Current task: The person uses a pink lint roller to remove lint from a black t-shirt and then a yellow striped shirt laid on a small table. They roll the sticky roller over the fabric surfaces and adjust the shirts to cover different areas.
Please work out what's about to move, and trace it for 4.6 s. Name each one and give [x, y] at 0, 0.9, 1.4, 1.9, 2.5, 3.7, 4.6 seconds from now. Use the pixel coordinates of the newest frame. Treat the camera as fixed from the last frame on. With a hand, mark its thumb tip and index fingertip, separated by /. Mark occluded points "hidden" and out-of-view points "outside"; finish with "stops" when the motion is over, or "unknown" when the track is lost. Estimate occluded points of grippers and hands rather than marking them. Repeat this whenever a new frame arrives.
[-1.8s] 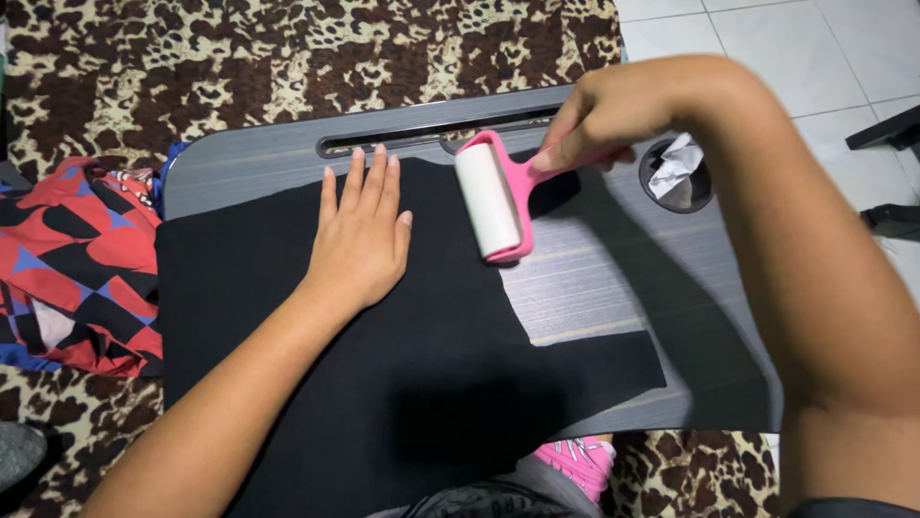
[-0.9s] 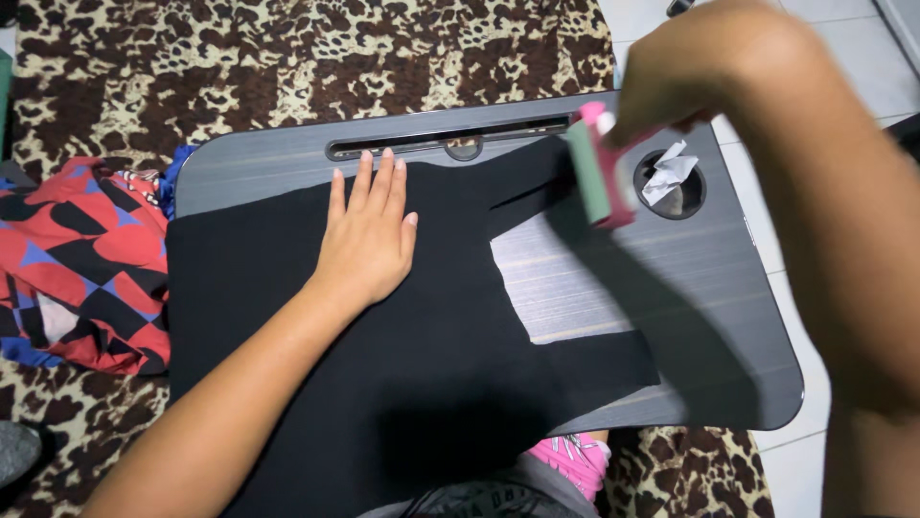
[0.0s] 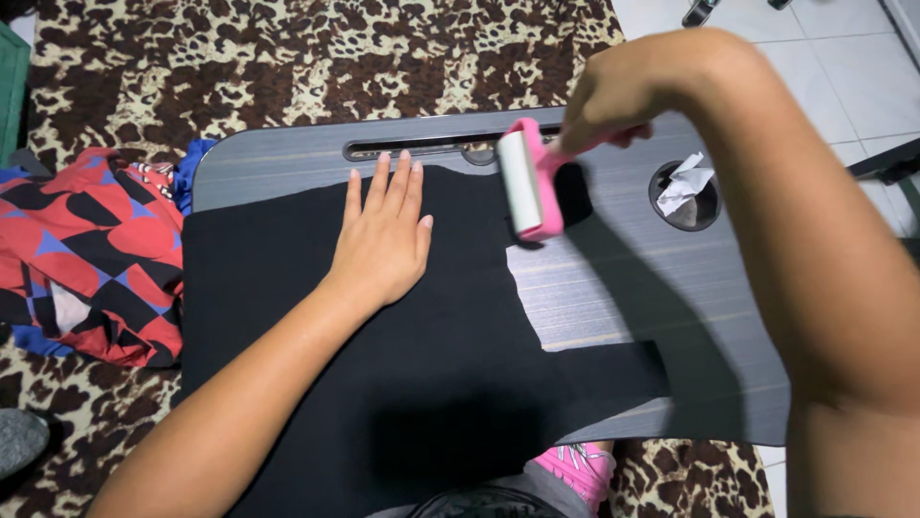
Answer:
pink lint roller: [535, 177] [631, 148] [627, 57] [586, 59] [560, 132] [758, 274] [595, 278]
black sleeveless shirt: [395, 340] [395, 338] [399, 316] [409, 307] [382, 244] [372, 262] [373, 262]
right hand: [557, 155]/[584, 153] [646, 142]/[681, 103] [642, 130]/[662, 120] [611, 136]/[621, 114] [625, 166]/[646, 180] [813, 273]/[838, 283] [642, 267]/[639, 251]

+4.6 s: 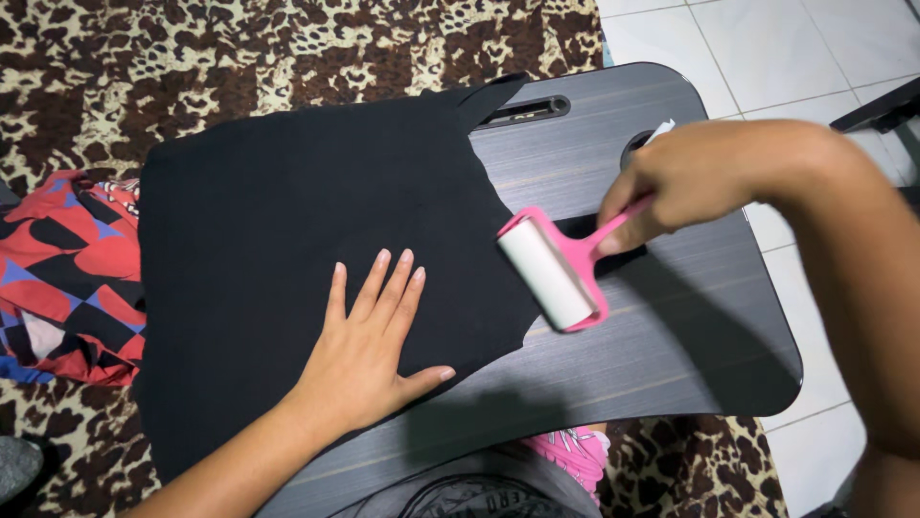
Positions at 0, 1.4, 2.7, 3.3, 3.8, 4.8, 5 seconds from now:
pink lint roller: [563, 265] [671, 233] [479, 292] [562, 257] [645, 232] [450, 222] [489, 207]
left hand: [448, 375]/[413, 270] [445, 377]/[417, 273] [448, 376]/[403, 270] [447, 373]/[403, 266] [443, 371]/[398, 264] stops
right hand: [608, 252]/[608, 235] [714, 234]/[741, 234] [505, 288]/[517, 268] [598, 257]/[615, 235] [696, 229]/[719, 214] [474, 217]/[494, 196] [520, 200]/[539, 188]

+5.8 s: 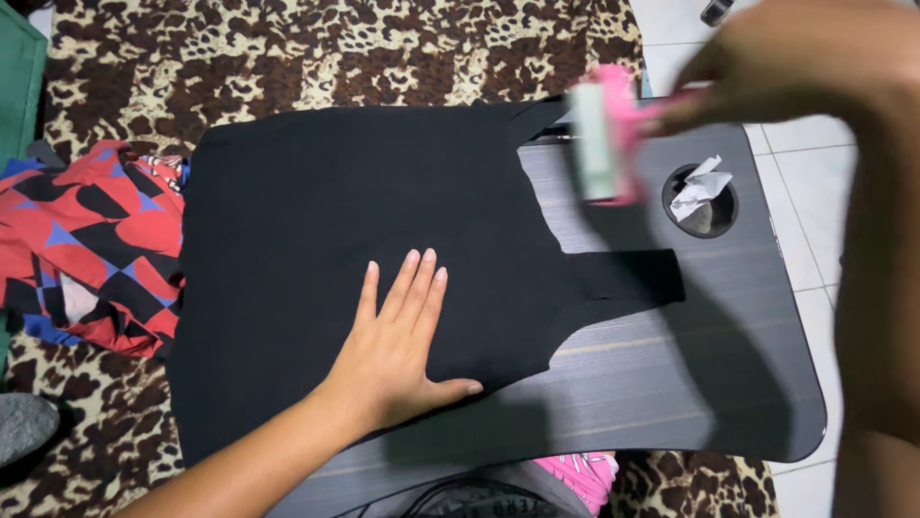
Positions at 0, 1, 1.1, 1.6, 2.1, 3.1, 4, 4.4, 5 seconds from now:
pink lint roller: [611, 134] [517, 177] [523, 174] [552, 168] [639, 138] [527, 215] [555, 207] [649, 122] [480, 181]
right hand: [649, 144]/[691, 97] [560, 159]/[573, 166] [567, 156]/[582, 164] [600, 149]/[612, 155] [645, 141]/[688, 102] [559, 212]/[580, 189] [584, 196]/[606, 172] [632, 130]/[674, 84] [503, 171]/[534, 154]

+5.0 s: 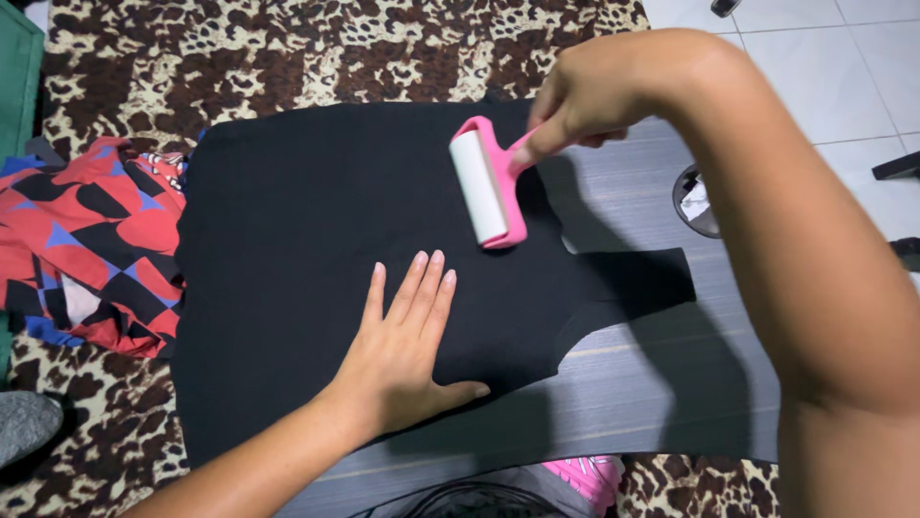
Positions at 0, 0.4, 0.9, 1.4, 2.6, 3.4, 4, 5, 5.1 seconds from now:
pink lint roller: [492, 181] [556, 179] [680, 199] [634, 236] [641, 223] [643, 213] [656, 212] outside outside
black sleeveless shirt: [375, 259] [375, 269] [382, 284] [392, 284] [389, 251] [401, 258] [426, 245] [479, 361] [537, 319]
left hand: [481, 394]/[443, 276] [481, 400]/[444, 280] [420, 438]/[425, 355] [228, 447]/[234, 411] [211, 397]/[211, 365] [258, 378]/[251, 356] [278, 363]/[269, 344] [49, 73]/[73, 182] [214, 103]/[198, 167]
right hand: [516, 172]/[547, 153] [589, 171]/[624, 155] [721, 278]/[720, 251] [650, 305]/[672, 287] [652, 289]/[671, 286] [656, 276]/[682, 284] [669, 272]/[690, 281] unknown

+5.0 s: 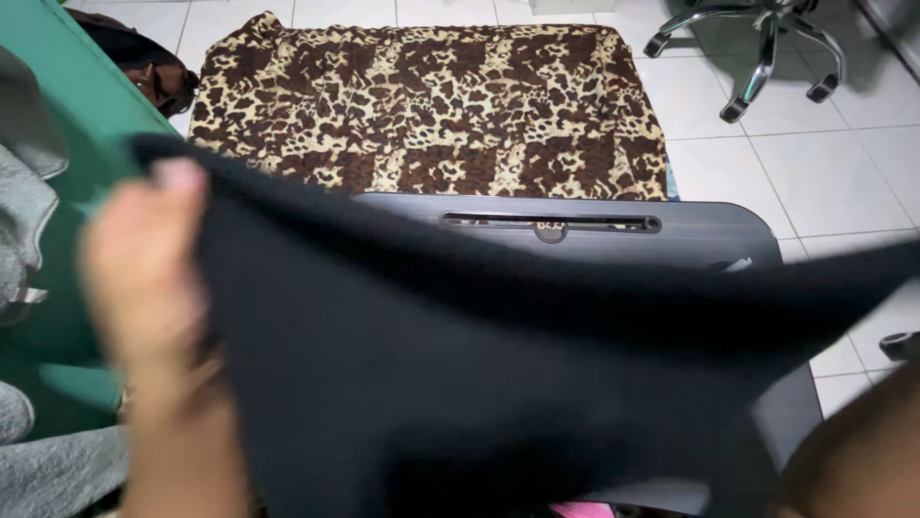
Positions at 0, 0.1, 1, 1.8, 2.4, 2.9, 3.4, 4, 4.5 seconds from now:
pink lint roller: [871, 210] [901, 203] [563, 210] [489, 286] [589, 385] [615, 346] [454, 252] [521, 318] [602, 395]
black sleeveless shirt: [482, 381] [536, 352] [500, 355] [495, 349] stops
left hand: [193, 172]/[194, 240] [284, 186]/[268, 232] [451, 216]/[444, 214] [437, 197]/[427, 195] [434, 196]/[425, 195] [441, 206]/[428, 202] [439, 208]/[423, 202] stops

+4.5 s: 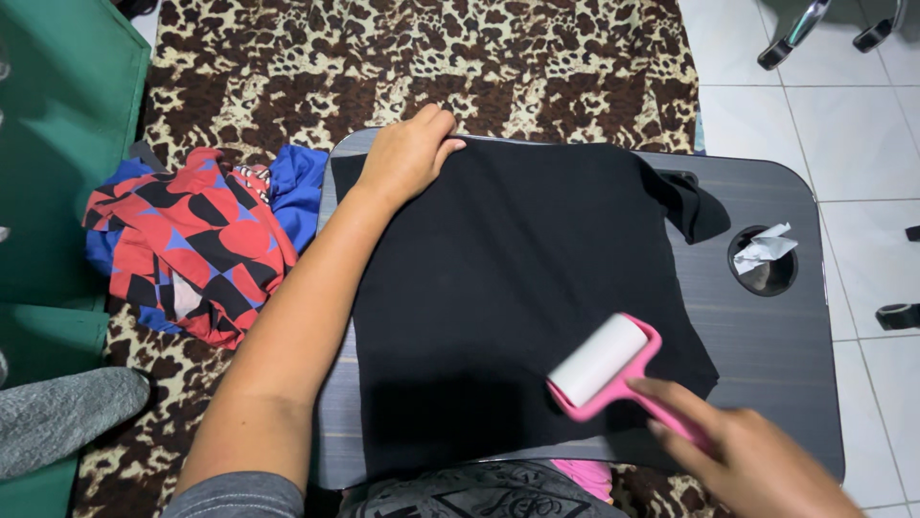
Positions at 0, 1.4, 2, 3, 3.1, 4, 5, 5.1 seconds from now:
pink lint roller: [611, 373] [448, 211] [545, 304] [415, 215] [382, 200] [522, 317] [489, 330] [434, 328]
black sleeveless shirt: [510, 305] [500, 296] [502, 296] [504, 296] [500, 296] [508, 281] [476, 258] [476, 258]
left hand: [463, 143]/[446, 132] [363, 131]/[353, 129] [363, 128]/[354, 126] [361, 156]/[341, 143] [355, 148]/[339, 138] [350, 107]/[334, 101] [333, 265]/[307, 266] [330, 324]/[296, 315]
right hand: [665, 441]/[641, 386] [483, 255]/[469, 217] [582, 356]/[568, 309] [457, 257]/[439, 214] [418, 239]/[400, 200] [561, 368]/[542, 317] [549, 372]/[529, 317] [493, 359]/[475, 317]

